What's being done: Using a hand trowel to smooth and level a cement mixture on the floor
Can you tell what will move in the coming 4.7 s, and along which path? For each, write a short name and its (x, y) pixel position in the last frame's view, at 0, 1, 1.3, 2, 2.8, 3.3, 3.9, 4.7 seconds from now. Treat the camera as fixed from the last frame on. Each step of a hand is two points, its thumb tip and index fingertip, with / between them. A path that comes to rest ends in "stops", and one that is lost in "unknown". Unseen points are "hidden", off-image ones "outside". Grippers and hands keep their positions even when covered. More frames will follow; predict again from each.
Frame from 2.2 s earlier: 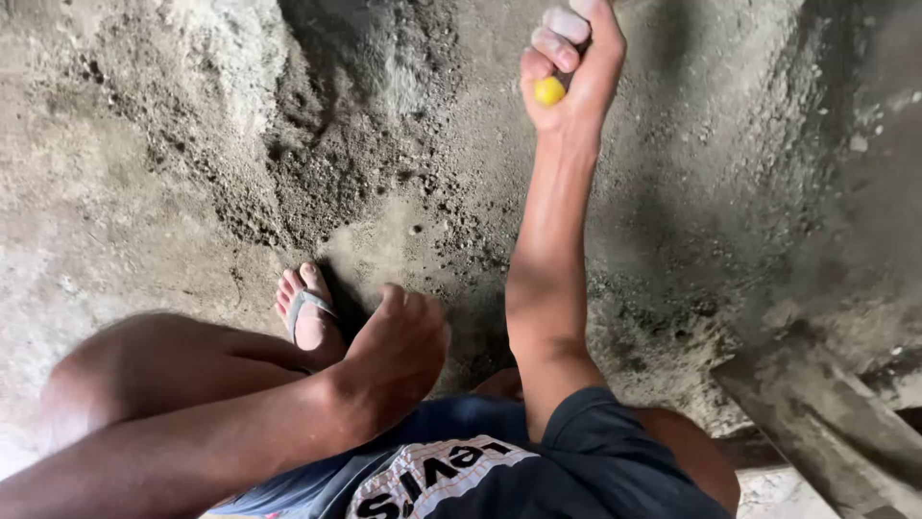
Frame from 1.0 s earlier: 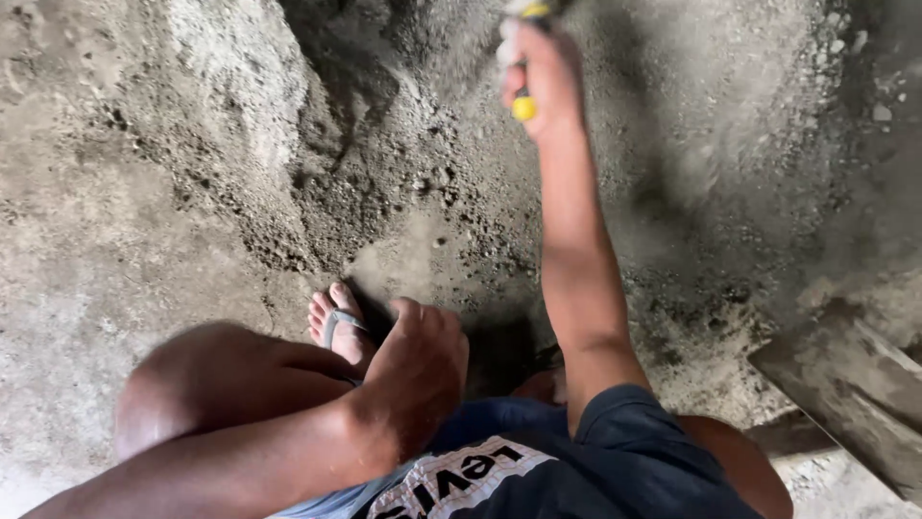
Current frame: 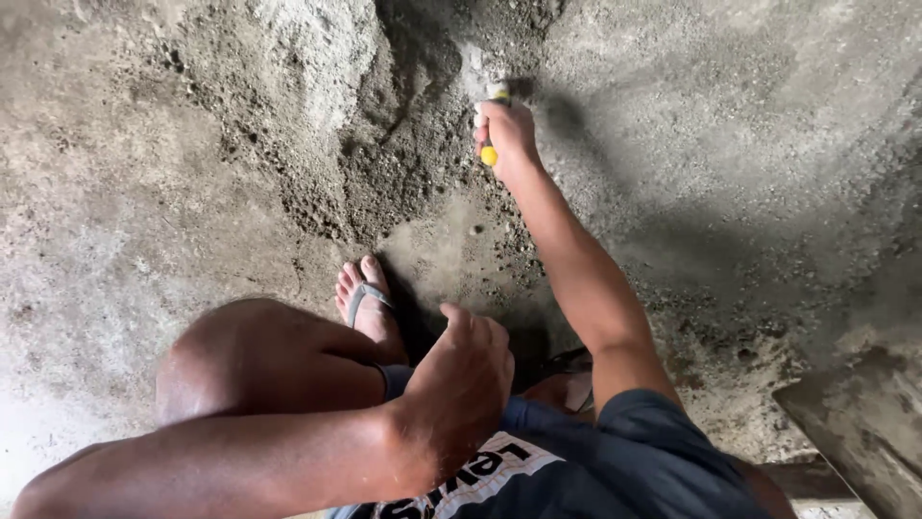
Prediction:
hand trowel with yellow and grey handle: (494, 92) (461, 243) (480, 122) (671, 92) (448, 63) (655, 97) (449, 158) (472, 163)
left hand: (504, 384)/(492, 341) (498, 356)/(489, 313) (492, 368)/(487, 329) (486, 355)/(477, 320) (482, 381)/(479, 336) (472, 360)/(463, 322) (466, 369)/(462, 324) (475, 362)/(471, 334)
right hand: (482, 113)/(479, 108) (451, 286)/(460, 295) (461, 132)/(461, 134) (724, 15)/(706, 50) (431, 84)/(433, 85) (694, 9)/(688, 35) (444, 174)/(433, 186) unknown

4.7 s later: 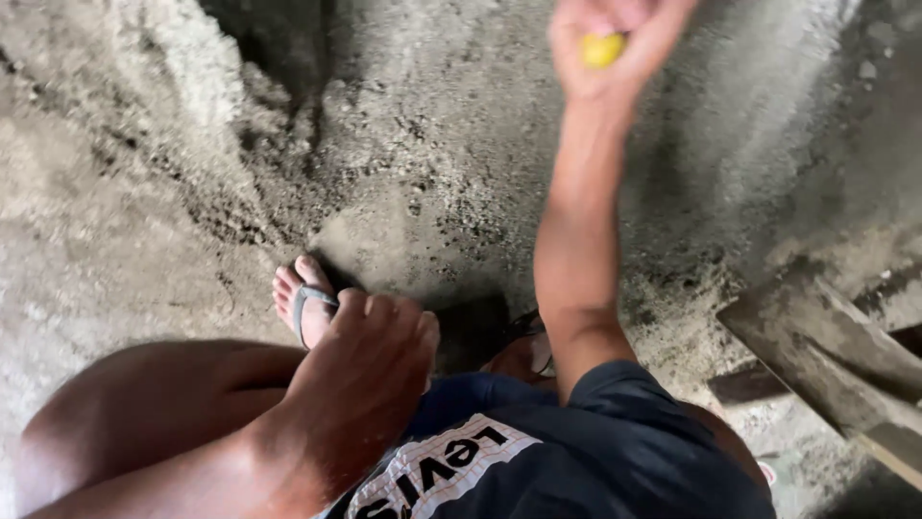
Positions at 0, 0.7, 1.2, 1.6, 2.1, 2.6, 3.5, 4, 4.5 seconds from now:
hand trowel with yellow and grey handle: (391, 137) (415, 139) (505, 12) (520, 13) outside outside (379, 78) (587, 65) (408, 87)
left hand: (424, 360)/(416, 330) (401, 407)/(411, 335) (413, 400)/(414, 334) (423, 357)/(406, 320) (418, 359)/(407, 338) (432, 355)/(422, 328) (428, 380)/(420, 339) (424, 358)/(413, 320) (440, 375)/(427, 346)

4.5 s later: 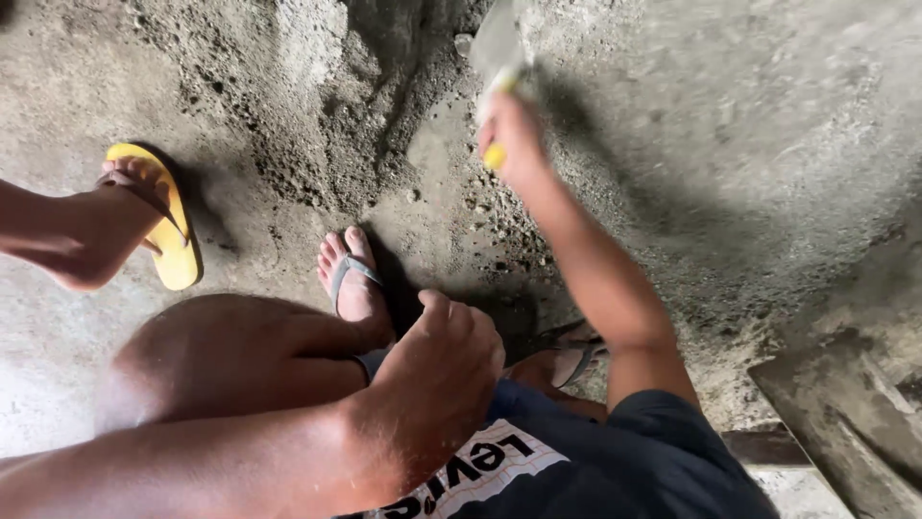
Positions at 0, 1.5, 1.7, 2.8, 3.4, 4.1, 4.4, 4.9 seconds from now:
hand trowel with yellow and grey handle: (501, 79) (491, 5) (604, 32) (433, 13) (420, 156) (411, 254) (399, 170) (412, 162)
left hand: (488, 372)/(477, 340) (483, 379)/(478, 345) (480, 371)/(473, 323) (488, 400)/(484, 348) (489, 364)/(481, 332) (494, 369)/(490, 323) (485, 374)/(479, 338) (481, 378)/(479, 334)
right hand: (492, 110)/(482, 92) outside outside (408, 21)/(417, 24) unknown

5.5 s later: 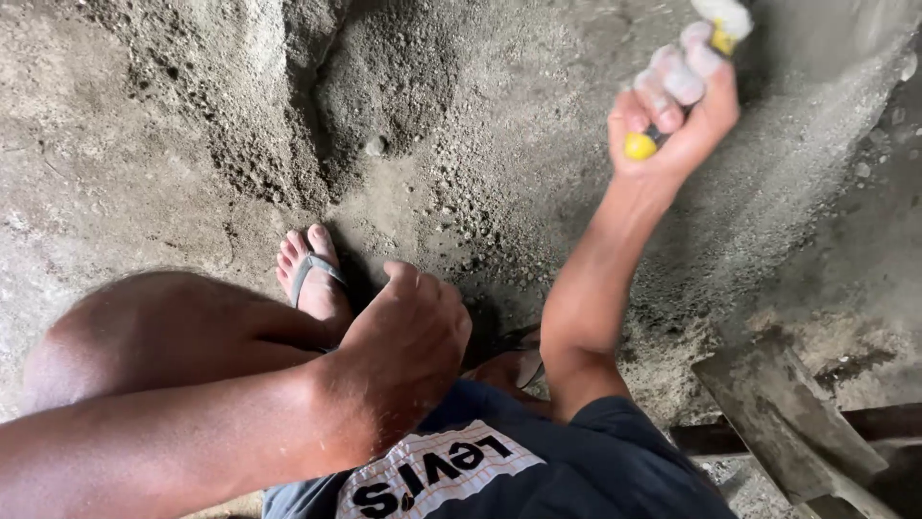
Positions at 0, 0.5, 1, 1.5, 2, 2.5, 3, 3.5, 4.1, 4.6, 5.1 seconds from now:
hand trowel with yellow and grey handle: (706, 58) (374, 247) (419, 113) (668, 111) (290, 245) (341, 159) (436, 99) (576, 87) (422, 187) (414, 190) (353, 216)
left hand: (458, 348)/(446, 311) (461, 349)/(450, 312) (461, 371)/(457, 321) (458, 365)/(438, 328) (414, 366)/(420, 340) (404, 362)/(405, 329) (463, 389)/(458, 344) (470, 367)/(455, 323) stops
right hand: (686, 48)/(684, 46) (388, 274)/(396, 279) (411, 137)/(408, 134) (700, 29)/(692, 66) (317, 272)/(312, 266) (345, 185)/(345, 179) (438, 134)/(441, 131) (557, 94)/(566, 96) (421, 214)/(429, 223) (410, 224)/(406, 226) (377, 255)/(383, 261)

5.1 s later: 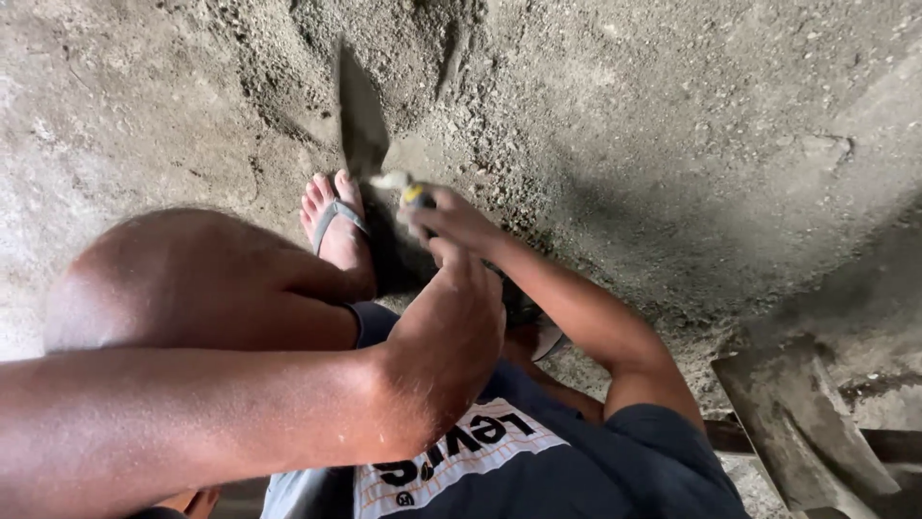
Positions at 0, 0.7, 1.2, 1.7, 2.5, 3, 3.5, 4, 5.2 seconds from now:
hand trowel with yellow and grey handle: (380, 164) (511, 116) (612, 35) (717, 57) outside outside (623, 55) (398, 158) (697, 71)
left hand: (492, 344)/(483, 293) (498, 343)/(485, 298) (488, 346)/(481, 299) (478, 341)/(474, 293) (466, 356)/(464, 301) (477, 356)/(476, 305) (483, 331)/(475, 298) (487, 339)/(483, 291) (468, 331)/(466, 295)
right hand: (402, 210)/(407, 217) (514, 143)/(517, 132) (596, 56)/(594, 54) outside/(736, 17) outside outside (627, 14)/(621, 46) (415, 183)/(412, 174) (713, 9)/(699, 50)

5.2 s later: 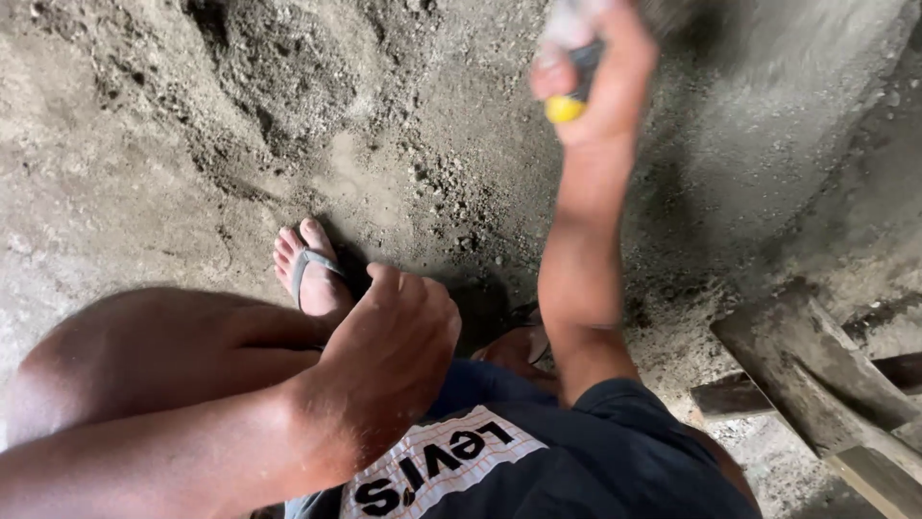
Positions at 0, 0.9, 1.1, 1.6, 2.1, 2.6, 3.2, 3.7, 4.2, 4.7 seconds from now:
hand trowel with yellow and grey handle: (581, 65) (388, 43) (425, 41) (644, 63) (368, 223) (447, 73) (630, 21) (401, 5) outside (641, 27)
left hand: (438, 345)/(432, 312) (445, 365)/(433, 333) (447, 371)/(443, 328) (437, 353)/(430, 332) (450, 347)/(443, 306) (449, 362)/(441, 317) (454, 344)/(442, 305) (449, 340)/(436, 304) (449, 369)/(441, 329) (451, 361)/(443, 317)
right hand: (577, 9)/(576, 47) (373, 69)/(369, 63) (405, 55)/(416, 74) (686, 1)/(661, 16) (384, 249)/(384, 242) (438, 96)/(434, 87) outside/(639, 3) outside outside outside

